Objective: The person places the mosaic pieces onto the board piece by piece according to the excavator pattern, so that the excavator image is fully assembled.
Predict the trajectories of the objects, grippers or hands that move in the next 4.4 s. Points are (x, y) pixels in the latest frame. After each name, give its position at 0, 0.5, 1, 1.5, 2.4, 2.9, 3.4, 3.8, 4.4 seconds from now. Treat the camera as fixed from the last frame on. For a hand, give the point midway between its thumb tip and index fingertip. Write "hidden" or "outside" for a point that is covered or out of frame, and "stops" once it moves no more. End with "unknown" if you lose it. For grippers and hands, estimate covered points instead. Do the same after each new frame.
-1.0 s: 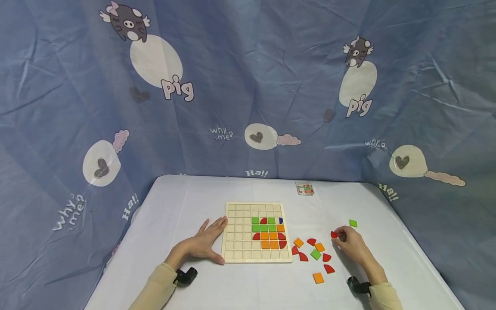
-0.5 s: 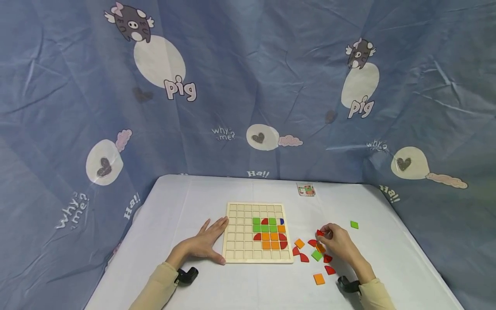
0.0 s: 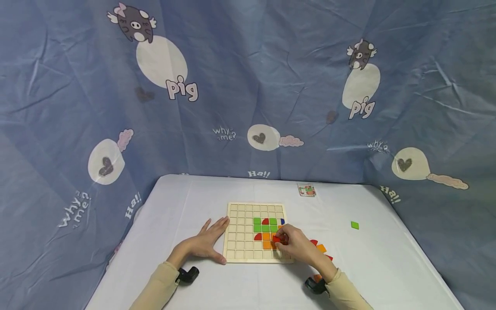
red quarter-circle tile: (276, 239) (257, 247) stops
red quarter-circle tile: (314, 242) (314, 242) (314, 242) (314, 242) (314, 242) (312, 242) (310, 238) (296, 226) (265, 215)
right hand: (272, 241) (252, 247) (253, 245) (252, 244) (305, 240) (308, 243) (304, 239) (292, 228) (261, 216)

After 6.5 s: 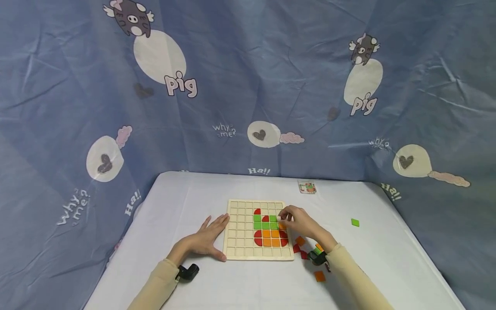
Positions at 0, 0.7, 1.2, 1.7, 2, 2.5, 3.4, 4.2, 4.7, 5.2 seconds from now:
orange square tile: (300, 241) (300, 241) (300, 241) (299, 239) (299, 236) (301, 236) (267, 212) stops
right hand: (275, 219) (304, 248) (302, 243) (294, 239) (293, 237) (297, 238) (263, 213) (259, 212) (268, 212) (290, 235)

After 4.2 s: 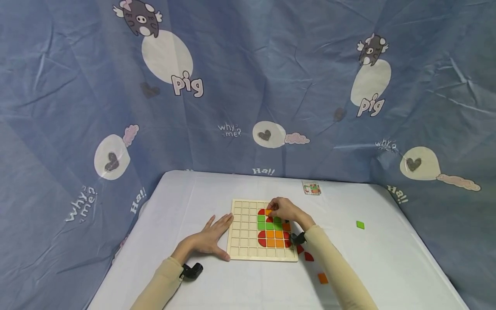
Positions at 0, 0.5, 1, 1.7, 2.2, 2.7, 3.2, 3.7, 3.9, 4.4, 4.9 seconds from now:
red quarter-circle tile: (300, 250) (300, 250) (300, 250) (301, 246) (304, 237) (304, 238) (297, 224) (278, 211) stops
right hand: (263, 212) (272, 213) (295, 236) (296, 246) (299, 240) (297, 239) (291, 226) (272, 213) (271, 213) (271, 212) (277, 212)

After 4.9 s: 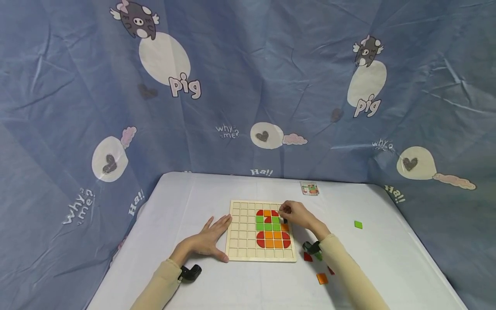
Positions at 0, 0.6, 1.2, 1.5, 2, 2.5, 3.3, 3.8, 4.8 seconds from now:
orange square tile: (322, 278) (322, 278) (322, 278) (322, 278) (322, 278) (317, 274) (305, 248) (263, 221) (251, 219)
right hand: (275, 213) (310, 243) (316, 253) (316, 257) (318, 277) (312, 272) (301, 250) (259, 222) (246, 220)

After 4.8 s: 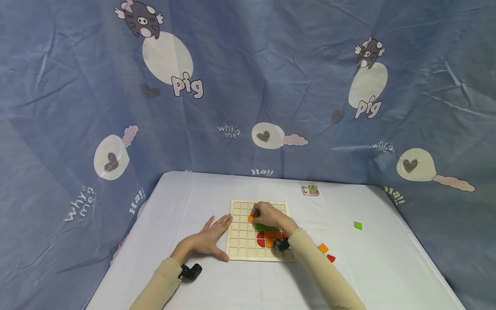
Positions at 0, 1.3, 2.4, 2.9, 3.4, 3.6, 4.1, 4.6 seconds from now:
green square tile: (358, 226) (358, 226) (320, 217) (263, 216) (244, 220) stops
right hand: (246, 220) (350, 220) (314, 218) (258, 217) (240, 221) (239, 220) (239, 219) (248, 218)

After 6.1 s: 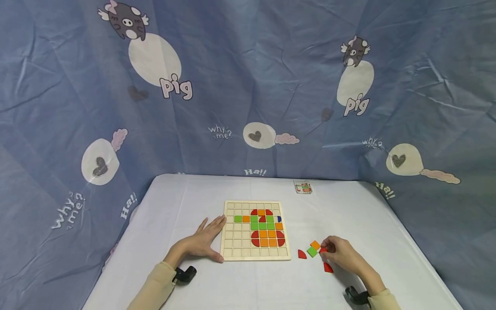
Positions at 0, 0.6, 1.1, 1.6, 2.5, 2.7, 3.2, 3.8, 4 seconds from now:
red quarter-circle tile: (323, 250) (329, 243) (328, 240) (317, 229) (235, 219) (231, 220) stops
right hand: (316, 251) (321, 237) (323, 241) (311, 229) (230, 220) (226, 219) (224, 219) (225, 219) (230, 220)

